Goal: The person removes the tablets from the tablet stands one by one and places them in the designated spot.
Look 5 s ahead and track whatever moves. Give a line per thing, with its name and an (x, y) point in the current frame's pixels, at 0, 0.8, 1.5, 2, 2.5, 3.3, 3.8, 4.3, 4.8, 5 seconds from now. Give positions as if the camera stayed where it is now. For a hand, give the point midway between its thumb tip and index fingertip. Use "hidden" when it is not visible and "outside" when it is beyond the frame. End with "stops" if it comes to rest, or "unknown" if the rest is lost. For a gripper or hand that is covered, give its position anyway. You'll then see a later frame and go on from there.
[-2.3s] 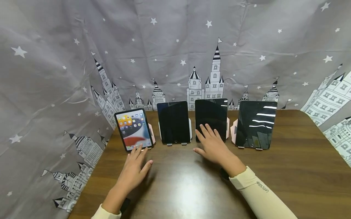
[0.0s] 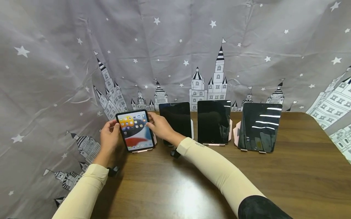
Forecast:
tablet with lit screen: (135, 131) (134, 133) (138, 144) (139, 152) (139, 161) (140, 173) (140, 177) (140, 177) (140, 177) (144, 179)
left hand: (117, 122) (115, 126) (119, 134) (120, 142) (120, 150) (125, 161) (126, 165) (127, 166) (127, 163) (131, 153)
right hand: (147, 118) (147, 118) (152, 129) (152, 137) (152, 145) (155, 157) (157, 162) (157, 163) (158, 163) (159, 159)

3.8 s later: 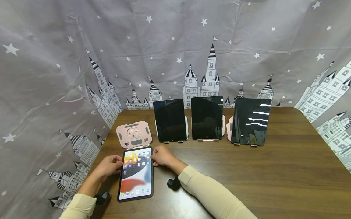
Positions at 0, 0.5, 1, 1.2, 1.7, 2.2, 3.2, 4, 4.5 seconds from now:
black tablet with dark screen: (170, 120) (170, 120) (170, 120) (170, 120) (170, 120) (170, 120) (170, 121) (170, 123) (169, 129)
left hand: (122, 163) (122, 165) (123, 161) (126, 151) (148, 128) (151, 113) (154, 113) (153, 116) (153, 120)
right hand: (152, 159) (152, 160) (153, 160) (154, 156) (178, 123) (185, 107) (184, 107) (184, 110) (185, 115)

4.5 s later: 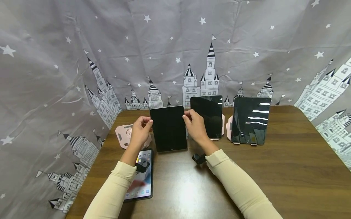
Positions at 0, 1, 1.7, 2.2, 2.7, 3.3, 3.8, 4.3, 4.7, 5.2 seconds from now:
black tablet with dark screen: (169, 129) (168, 147) (169, 160) (171, 167) (171, 171) stops
left hand: (152, 120) (152, 136) (152, 147) (154, 155) (155, 158) (156, 159) (158, 154) (175, 134) (187, 119) (191, 107)
right hand: (184, 115) (183, 132) (184, 144) (186, 151) (187, 154) (187, 155) (187, 155) (205, 132) (223, 114) (225, 105)

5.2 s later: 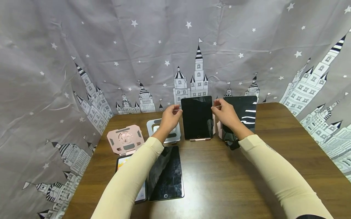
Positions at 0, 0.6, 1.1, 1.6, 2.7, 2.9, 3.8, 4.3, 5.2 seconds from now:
black tablet with dark screen: (197, 117) (198, 118) (198, 118) (198, 119) (199, 136) (199, 141) (200, 158) (201, 166) (202, 169)
left hand: (181, 108) (183, 106) (183, 108) (183, 109) (184, 122) (183, 126) (182, 144) (183, 151) (184, 154)
right hand: (214, 105) (213, 103) (213, 105) (215, 105) (216, 120) (215, 125) (214, 141) (215, 148) (215, 152)

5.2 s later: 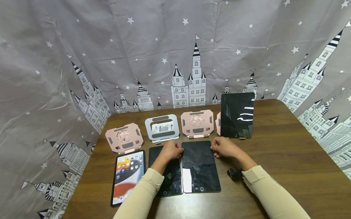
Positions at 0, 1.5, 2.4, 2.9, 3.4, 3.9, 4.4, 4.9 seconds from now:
black tablet with dark screen: (237, 115) (237, 115) (239, 115) (240, 116) (241, 117) (238, 127) (236, 139) (237, 150)
left hand: (182, 152) (220, 103) (225, 103) (224, 105) (225, 105) (221, 115) (219, 125) (218, 134)
right hand: (213, 149) (259, 103) (257, 102) (260, 104) (262, 105) (257, 114) (254, 125) (253, 134)

